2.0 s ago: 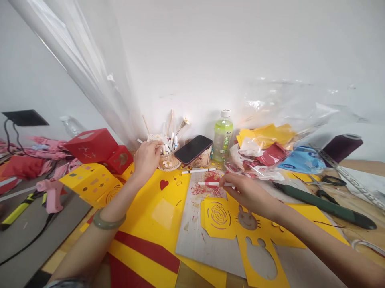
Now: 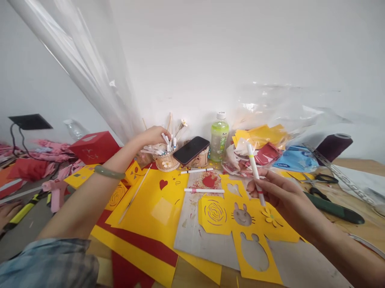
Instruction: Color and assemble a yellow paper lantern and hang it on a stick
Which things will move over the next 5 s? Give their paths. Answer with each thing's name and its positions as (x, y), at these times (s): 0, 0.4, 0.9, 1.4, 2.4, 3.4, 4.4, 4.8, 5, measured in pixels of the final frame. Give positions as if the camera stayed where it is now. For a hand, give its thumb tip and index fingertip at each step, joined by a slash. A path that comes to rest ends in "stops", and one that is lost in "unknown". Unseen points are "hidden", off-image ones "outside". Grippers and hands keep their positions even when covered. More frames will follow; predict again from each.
white marker with yellow band: (256, 174) (263, 179) (257, 193) (246, 190) (195, 175) (220, 239) stops
white marker with green band: (166, 141) (159, 118) (262, 199) (262, 199) (313, 201) (240, 210) (243, 212) (243, 212) (246, 213)
yellow paper lantern template with rabbit cutout: (244, 219) (244, 219) (244, 219) (244, 219) (244, 219) (233, 221) stops
left hand: (165, 143)/(171, 141) (155, 117)/(156, 115) (231, 192)/(229, 191) (232, 199)/(224, 189) (194, 186)/(186, 201) (205, 235)/(200, 228) stops
right hand: (255, 179)/(253, 182) (260, 185)/(262, 189) (230, 195)/(236, 198) (245, 184)/(235, 177) (278, 188)/(282, 196) (221, 203)/(228, 210) stops

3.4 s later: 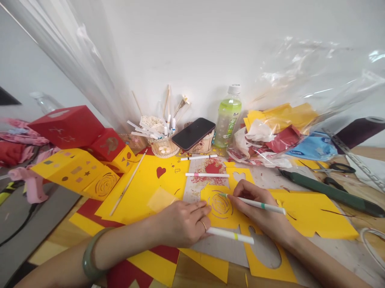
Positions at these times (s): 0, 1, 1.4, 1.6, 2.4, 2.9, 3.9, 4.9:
white marker with yellow band: (229, 234) (228, 233) (227, 234) (227, 236) (226, 242) stops
white marker with green band: (254, 203) (256, 205) (256, 205) (261, 207) (242, 211) (242, 210) (244, 214) (267, 205)
right hand: (230, 195)/(238, 203) (232, 197)/(242, 204) (231, 197)/(241, 204) (233, 195)/(241, 204) (222, 205)/(227, 212) (223, 204)/(226, 211) (223, 208)/(228, 216) (233, 196)/(244, 204)

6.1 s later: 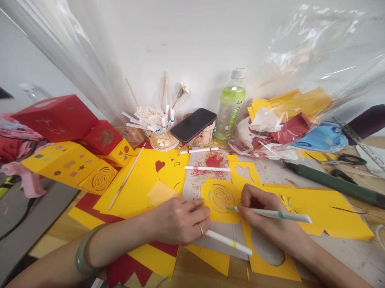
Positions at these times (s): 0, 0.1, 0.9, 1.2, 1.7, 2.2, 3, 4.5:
white marker with yellow band: (227, 241) (227, 241) (227, 242) (227, 242) (226, 241) (226, 242) (228, 250) (227, 248)
white marker with green band: (269, 214) (270, 213) (273, 209) (271, 215) (276, 206) (279, 212) stops
right hand: (240, 205)/(252, 213) (239, 205)/(252, 213) (241, 201)/(254, 208) (240, 203)/(253, 210) (245, 195)/(257, 203) (245, 199)/(259, 209) (246, 200)/(258, 209) (247, 202)/(260, 212)

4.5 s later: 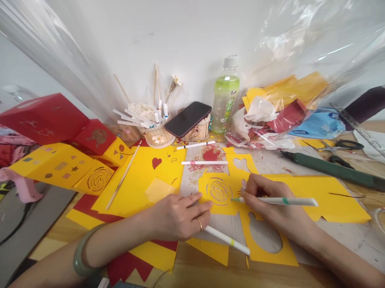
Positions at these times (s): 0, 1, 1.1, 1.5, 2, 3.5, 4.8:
white marker with yellow band: (226, 239) (226, 238) (226, 239) (226, 239) (226, 238) (219, 217) outside
white marker with green band: (274, 201) (272, 195) (274, 196) (275, 199) (284, 196) outside hidden
left hand: (204, 221)/(206, 215) (205, 221)/(207, 215) (206, 222)/(208, 215) (205, 221)/(205, 215) (205, 221)/(205, 214) (201, 209)/(205, 203) (246, 262)/(245, 254)
right hand: (244, 193)/(258, 202) (242, 184)/(255, 194) (243, 187)/(257, 196) (244, 189)/(257, 198) (244, 183)/(260, 198) (376, 178)/(348, 186) unknown

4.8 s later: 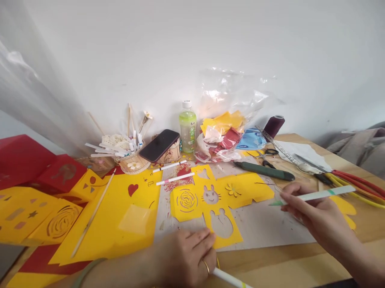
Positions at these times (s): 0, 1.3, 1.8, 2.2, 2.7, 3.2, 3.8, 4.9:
white marker with green band: hidden (266, 227) (255, 230) (253, 231) (253, 230) (255, 230) (254, 222) (248, 229)

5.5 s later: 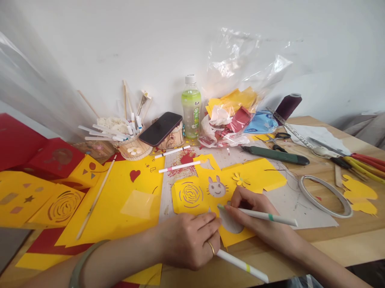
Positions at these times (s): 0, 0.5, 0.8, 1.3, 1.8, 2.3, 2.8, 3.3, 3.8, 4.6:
white marker with yellow band: (241, 265) (238, 261) (236, 252) (236, 254) (236, 254) (235, 252) stops
white marker with green band: (259, 214) (261, 214) (263, 216) (265, 218) (261, 215) (262, 216) (265, 216) (262, 218) (278, 207) (274, 214)
left hand: (220, 245)/(218, 234) (214, 237)/(213, 231) (210, 228)/(212, 226) (211, 230)/(212, 226) stops
right hand: (227, 205)/(238, 213) (227, 204)/(239, 213) (229, 205)/(241, 214) (230, 204)/(242, 213) (228, 205)/(240, 214) (227, 205)/(240, 215) (230, 204)/(242, 213) (226, 206)/(240, 216) (239, 193)/(253, 205) (238, 202)/(250, 211)

